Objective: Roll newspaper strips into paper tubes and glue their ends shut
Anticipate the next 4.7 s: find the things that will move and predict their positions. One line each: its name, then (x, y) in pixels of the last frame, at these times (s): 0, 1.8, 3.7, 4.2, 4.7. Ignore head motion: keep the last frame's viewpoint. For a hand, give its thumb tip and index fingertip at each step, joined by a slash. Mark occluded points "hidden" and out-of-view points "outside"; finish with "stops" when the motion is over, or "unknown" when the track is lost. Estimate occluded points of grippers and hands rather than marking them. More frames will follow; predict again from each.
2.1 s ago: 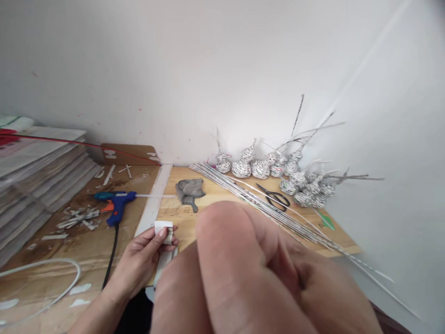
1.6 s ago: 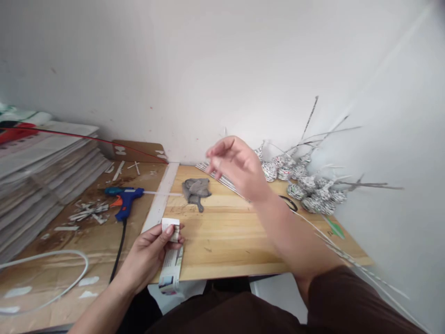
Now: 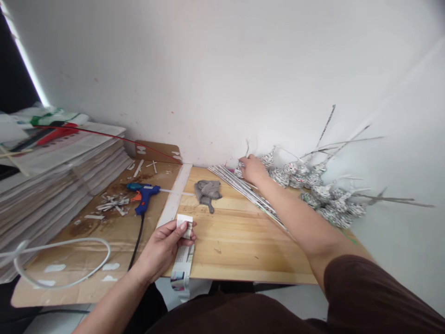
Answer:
right hand: (242, 167)/(241, 161) (214, 214)/(208, 226) unknown

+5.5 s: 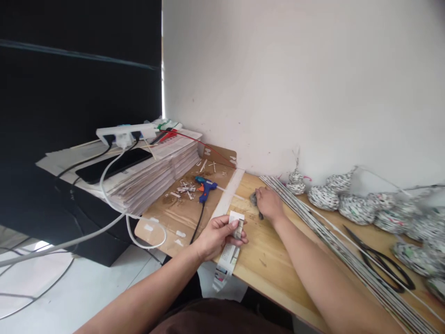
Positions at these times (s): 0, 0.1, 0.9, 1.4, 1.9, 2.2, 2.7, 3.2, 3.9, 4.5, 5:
folded newspaper strip: (229, 249) (230, 248) (231, 250) (233, 247) stops
left hand: (239, 222)/(245, 223) (239, 222)/(245, 223) (239, 222)/(245, 224) (246, 222)/(248, 223) (253, 217)/(256, 222) (252, 219)/(252, 225) (254, 221)/(252, 226) stops
right hand: (257, 189)/(258, 194) (258, 191)/(259, 189) (253, 198)/(256, 199) (253, 219)/(245, 221) (255, 216)/(246, 213) (254, 220)/(248, 225) (253, 221)/(247, 225) (253, 219)/(248, 225) (253, 217)/(249, 222) (254, 217)/(248, 221) (254, 218)/(249, 219)

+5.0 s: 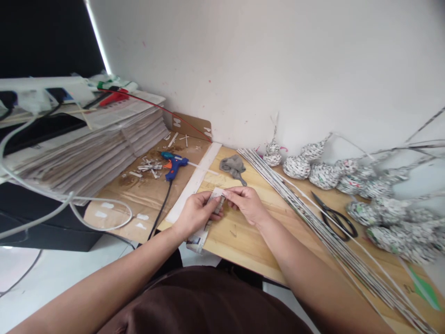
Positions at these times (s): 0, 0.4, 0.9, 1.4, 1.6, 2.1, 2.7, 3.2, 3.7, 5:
folded newspaper strip: (204, 224) (204, 225) (203, 224) (202, 227) (203, 227) (203, 226) (204, 226) (205, 227) (215, 227) (206, 228)
left hand: (222, 198)/(223, 203) (223, 197)/(223, 205) (221, 196)/(223, 202) (224, 197)/(224, 204) (223, 197)/(223, 204) (224, 197)/(224, 203) (224, 200)/(224, 204) (225, 201)/(224, 205) (231, 204)/(229, 204) (224, 201)/(223, 207)
right hand: (223, 193)/(219, 194) (225, 189)/(227, 199) (223, 196)/(217, 193) (221, 197)/(217, 198) (222, 197)/(218, 198) (223, 193)/(220, 198) (225, 193)/(221, 198) (224, 191)/(221, 195) (225, 191)/(224, 195) (224, 193)/(221, 199)

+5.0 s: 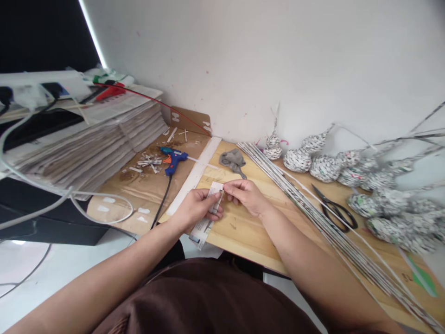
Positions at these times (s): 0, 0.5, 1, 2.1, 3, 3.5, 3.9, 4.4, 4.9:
right hand: (224, 186)/(221, 193) (223, 189)/(222, 196) (221, 190)/(220, 193) (222, 187)/(222, 194) (222, 186)/(220, 189) (224, 186)/(220, 190) (222, 186)/(221, 190) (221, 186)/(224, 190) (227, 178)/(226, 189)

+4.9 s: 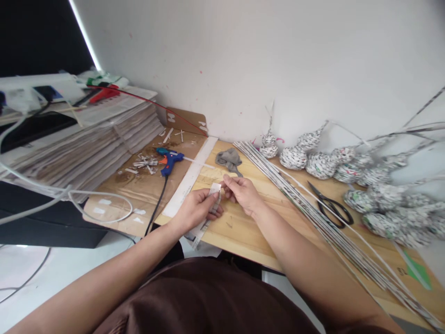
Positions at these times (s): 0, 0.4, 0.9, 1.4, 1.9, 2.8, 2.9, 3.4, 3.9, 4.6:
folded newspaper strip: (204, 219) (203, 219) (204, 219) (203, 220) (203, 219) (206, 211) (207, 210) (212, 212) (209, 211) (203, 210)
left hand: (222, 192)/(222, 201) (221, 191)/(221, 200) (219, 191)/(221, 200) (221, 191)/(223, 198) (221, 190)/(221, 199) (216, 195)/(212, 187) (214, 196)/(209, 188) (219, 200)/(224, 193) (217, 197)/(220, 190) (210, 191)/(214, 183)
right hand: (222, 177)/(222, 188) (218, 188)/(217, 194) (219, 186)/(217, 193) (217, 186)/(219, 191) (219, 184)/(219, 190) (221, 182)/(219, 185) (222, 181)/(220, 185) (226, 174)/(228, 186) (220, 182)/(221, 188) (224, 163)/(227, 152)

